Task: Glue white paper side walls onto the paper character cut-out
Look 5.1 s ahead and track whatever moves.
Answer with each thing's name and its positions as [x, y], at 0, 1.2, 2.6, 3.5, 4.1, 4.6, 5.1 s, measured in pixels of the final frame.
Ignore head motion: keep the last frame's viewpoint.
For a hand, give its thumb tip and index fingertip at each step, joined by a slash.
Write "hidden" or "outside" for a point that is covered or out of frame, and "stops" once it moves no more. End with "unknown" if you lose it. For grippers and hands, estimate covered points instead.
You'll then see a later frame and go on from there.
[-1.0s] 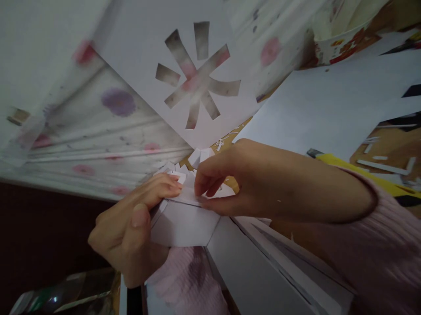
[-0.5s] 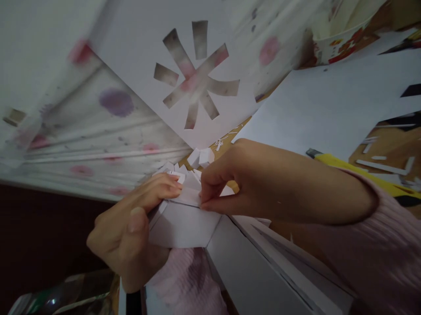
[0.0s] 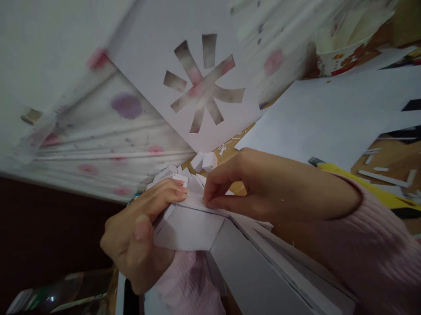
white 3D paper character: [247, 261] [226, 278] [206, 293] [217, 288] [218, 284] [232, 260] [226, 259]
left hand: [178, 207]/[192, 194] [146, 217]/[181, 204] [146, 214]/[173, 212] [142, 213]/[174, 194] [134, 228]/[172, 185] unknown
right hand: [215, 201]/[209, 209] [198, 229]/[214, 213] [171, 238]/[193, 212] [209, 236]/[202, 206] [207, 233]/[202, 209] [213, 227]/[207, 204] [211, 227]/[210, 205]

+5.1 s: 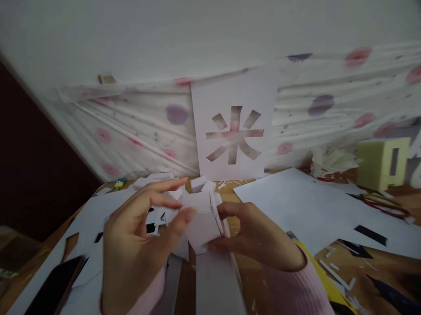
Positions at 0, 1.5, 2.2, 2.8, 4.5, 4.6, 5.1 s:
white 3D paper character: [216, 276] [215, 241] [219, 242] [230, 231] [235, 274] [235, 275] [236, 267]
left hand: [191, 207]/[182, 209] [235, 216]/[228, 179] [231, 195]/[232, 188] [173, 166]/[214, 158] outside outside outside
right hand: [211, 244]/[216, 225] [220, 223]/[217, 201] [217, 219]/[214, 192] [222, 222]/[225, 186] unknown

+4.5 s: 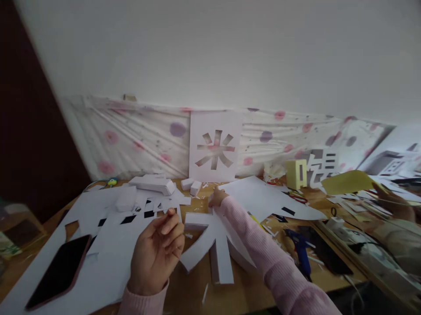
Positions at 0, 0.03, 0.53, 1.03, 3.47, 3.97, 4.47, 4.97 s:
white 3D paper character: [216, 232] [216, 232] [217, 227] [217, 227] [218, 227] [217, 225] [217, 226] [221, 223]
blue hot glue gun: [299, 244] [299, 244] [299, 244] [299, 244] hidden hidden [295, 257] [293, 254]
left hand: [171, 219]/[168, 215] [171, 220]/[168, 216] [202, 231]/[217, 225] [229, 231]/[238, 223] [193, 223]/[195, 214] [197, 219]/[198, 213] [244, 223]/[244, 225] [237, 223]/[243, 224]

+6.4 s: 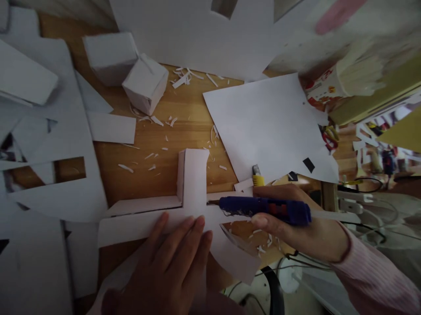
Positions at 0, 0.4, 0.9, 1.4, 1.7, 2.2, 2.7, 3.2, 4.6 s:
blue hot glue gun: [264, 209] [267, 210] [273, 210] [279, 211] [277, 211] [284, 213] [292, 212] [298, 211] [307, 212]
left hand: [199, 259]/[209, 238] [204, 264]/[211, 239] [202, 266]/[210, 239] [203, 272]/[211, 243] [201, 269]/[210, 240] [201, 273]/[209, 240] [204, 269]/[213, 240] [204, 270]/[212, 241] [201, 268]/[212, 241]
right hand: [251, 219]/[252, 203] [256, 218]/[254, 199] [261, 217]/[261, 192] [266, 219]/[261, 204] [263, 219]/[261, 211] [269, 219]/[270, 216] [281, 214]/[280, 217] [284, 214]/[283, 198] [296, 212]/[291, 200]

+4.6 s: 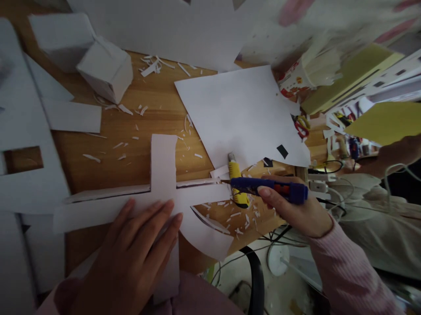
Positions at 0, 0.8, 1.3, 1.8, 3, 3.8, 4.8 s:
blue hot glue gun: [269, 188] [300, 196] [78, 211] [115, 191] [120, 192] [127, 197] [148, 197]
right hand: [257, 188]/[259, 180] [282, 195]/[269, 185] outside/[105, 201] [85, 195]/[136, 177] [86, 193]/[149, 183] [98, 196]/[152, 194] [128, 192]/[169, 203]

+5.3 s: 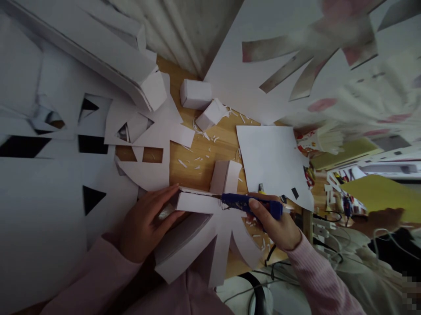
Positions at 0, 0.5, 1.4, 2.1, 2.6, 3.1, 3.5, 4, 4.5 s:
white 3D paper character: [224, 213] [224, 213] [224, 213] [226, 213] [225, 212] [234, 217] [228, 210] stops
blue hot glue gun: [252, 204] [256, 206] [259, 208] [268, 208] [307, 249] [288, 241] stops
left hand: [179, 210]/[179, 188] [179, 209]/[180, 188] [178, 209]/[180, 188] [177, 210]/[179, 189] [181, 213]/[167, 180] [189, 218]/[181, 174] [190, 215]/[184, 163] [189, 212]/[174, 156] [188, 212]/[180, 160]
right hand: [246, 199]/[249, 217] [251, 201]/[249, 206] [252, 207]/[254, 200] [265, 203]/[260, 220] [296, 247]/[294, 243] [307, 277]/[339, 271] [252, 250]/[252, 243] [198, 221]/[195, 217] [196, 217]/[194, 208]

